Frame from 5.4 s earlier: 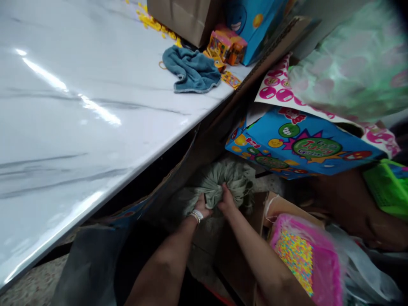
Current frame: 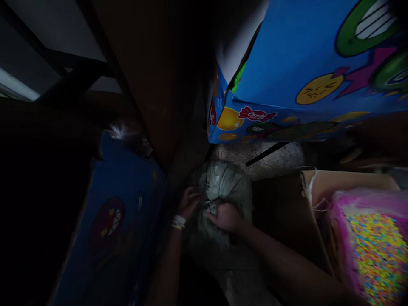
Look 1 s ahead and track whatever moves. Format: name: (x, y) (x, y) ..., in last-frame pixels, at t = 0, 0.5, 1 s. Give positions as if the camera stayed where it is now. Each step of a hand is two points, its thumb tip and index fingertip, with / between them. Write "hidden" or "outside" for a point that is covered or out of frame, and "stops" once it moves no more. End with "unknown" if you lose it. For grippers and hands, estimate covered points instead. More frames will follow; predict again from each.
left hand: (196, 198)/(194, 191) (188, 215)/(185, 208) (194, 224)/(188, 218)
right hand: (207, 211)/(211, 200) (224, 189)/(218, 192) (211, 208)/(207, 198)

